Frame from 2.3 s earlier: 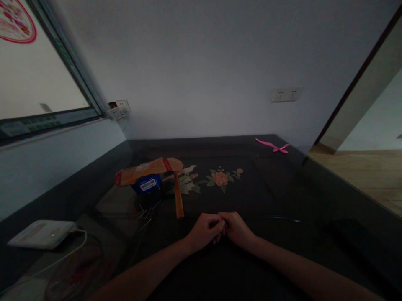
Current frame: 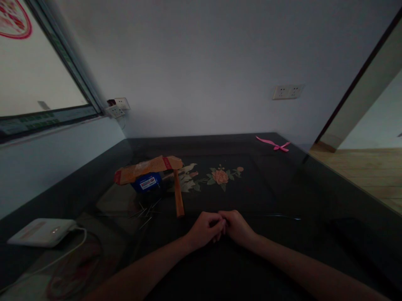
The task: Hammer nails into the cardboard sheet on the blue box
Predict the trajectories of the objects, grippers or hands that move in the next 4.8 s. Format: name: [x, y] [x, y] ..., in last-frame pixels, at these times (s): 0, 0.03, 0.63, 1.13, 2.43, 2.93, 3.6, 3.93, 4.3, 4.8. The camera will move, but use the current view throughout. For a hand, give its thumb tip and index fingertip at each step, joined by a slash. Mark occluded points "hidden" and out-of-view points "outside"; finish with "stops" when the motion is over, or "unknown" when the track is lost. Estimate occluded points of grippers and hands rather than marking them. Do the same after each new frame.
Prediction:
wooden-handled hammer: [178, 191] [178, 191] [178, 191] [178, 191] [178, 191] [178, 191] [178, 191] [179, 193] [185, 194] [237, 203]
brown cardboard sheet with red stripes: [148, 167] [148, 167] [148, 167] [148, 167] [148, 167] [144, 170] [152, 165] [152, 165] [152, 165] [164, 167]
blue box: [148, 186] [148, 186] [148, 186] [148, 186] [148, 186] [148, 186] [148, 185] [149, 185] [148, 185] [160, 185]
left hand: [226, 222]/[223, 234] [225, 222]/[223, 234] [226, 221]/[223, 234] [225, 222]/[223, 234] [227, 226]/[224, 237] [167, 163]/[170, 161] [152, 180]/[151, 158] [153, 181]/[151, 159] [153, 180]/[152, 158] [166, 181]/[166, 159]
right hand: [221, 224]/[221, 230] [221, 224]/[221, 230] [221, 224]/[221, 230] [220, 224]/[221, 230] [222, 226]/[221, 230] [219, 224]/[222, 231] [186, 193]/[185, 187] [172, 179]/[173, 169] [177, 179]/[177, 170] [228, 188]/[223, 178]

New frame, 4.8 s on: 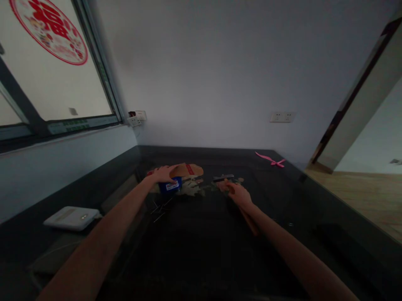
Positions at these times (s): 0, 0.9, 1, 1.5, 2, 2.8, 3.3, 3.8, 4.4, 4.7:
wooden-handled hammer: [239, 206] [268, 236] [268, 237] [262, 222] stops
brown cardboard sheet with red stripes: [176, 171] [229, 189] stops
blue box: [171, 187] [215, 206] stops
bunch of nails: [159, 212] [159, 212] [159, 212] [159, 212] hidden hidden [221, 226] [219, 221] stops
left hand: [178, 184]/[178, 165] [221, 203]/[225, 179] [222, 203]/[226, 179] [169, 198]/[172, 191] [177, 223]/[186, 209] [227, 237]/[236, 222] [215, 222]/[221, 221] [215, 225]/[219, 220] [213, 225]/[215, 223] [212, 223]/[213, 223]
right hand: [231, 193]/[227, 185] [250, 204]/[253, 197] [249, 203]/[253, 196] [249, 204]/[253, 202] [248, 205]/[253, 200] [249, 206]/[253, 202] [248, 208]/[247, 199] [231, 221]/[222, 216] [230, 227]/[221, 224] [229, 226]/[221, 223]

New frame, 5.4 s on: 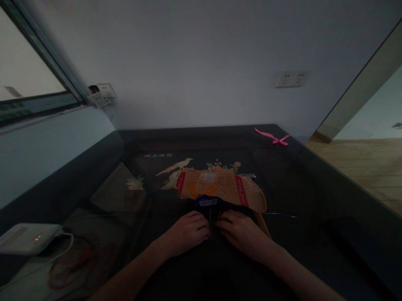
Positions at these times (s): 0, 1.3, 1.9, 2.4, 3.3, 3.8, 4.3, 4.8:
wooden-handled hammer: [262, 224] [262, 224] [262, 224] [262, 224] [261, 228] [271, 215] [276, 206] [274, 181]
left hand: [208, 236]/[208, 234] [203, 222]/[207, 222] [203, 222]/[207, 222] [203, 221]/[207, 221] [196, 210]/[198, 210] [190, 170]/[191, 170] [186, 169]/[187, 169] [186, 170]/[187, 170]
right hand: [223, 230]/[214, 228] [224, 221]/[215, 208] [235, 199]/[228, 207] [236, 191]/[236, 203] [249, 219]/[250, 202] [267, 212]/[262, 201] [281, 216]/[274, 203] [285, 207]/[284, 196]

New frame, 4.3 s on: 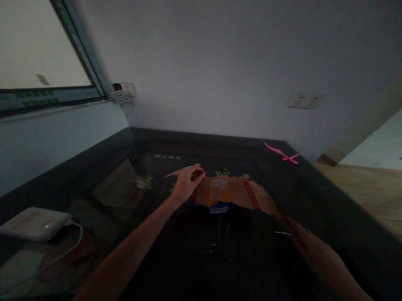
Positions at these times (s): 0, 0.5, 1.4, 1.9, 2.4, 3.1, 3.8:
wooden-handled hammer: [288, 225] [289, 199] [265, 186] [252, 180] [237, 184] [234, 186] [234, 189]
right hand: [294, 236]/[285, 221] [300, 227]/[298, 216] [265, 209]/[258, 204] [259, 208]/[253, 201] [250, 210]/[242, 196] [251, 218]/[242, 203] [251, 220]/[245, 216]

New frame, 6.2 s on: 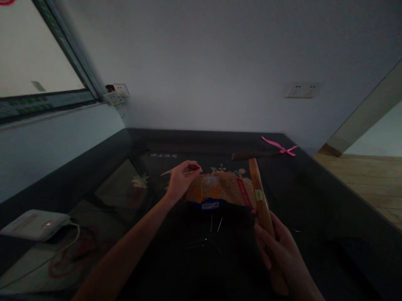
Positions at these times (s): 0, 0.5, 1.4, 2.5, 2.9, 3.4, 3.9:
wooden-handled hammer: [259, 199] [256, 198] [228, 182] [227, 182] [221, 185] stops
left hand: [201, 170]/[199, 169] [199, 175]/[198, 173] [199, 177]/[199, 176] [198, 179]/[198, 173] [195, 177]/[195, 177] stops
right hand: [252, 223]/[251, 212] [250, 224]/[249, 210] [241, 214]/[233, 195] [239, 217]/[231, 198] [236, 218]/[230, 207] [237, 219]/[230, 208] [237, 218]/[232, 211]

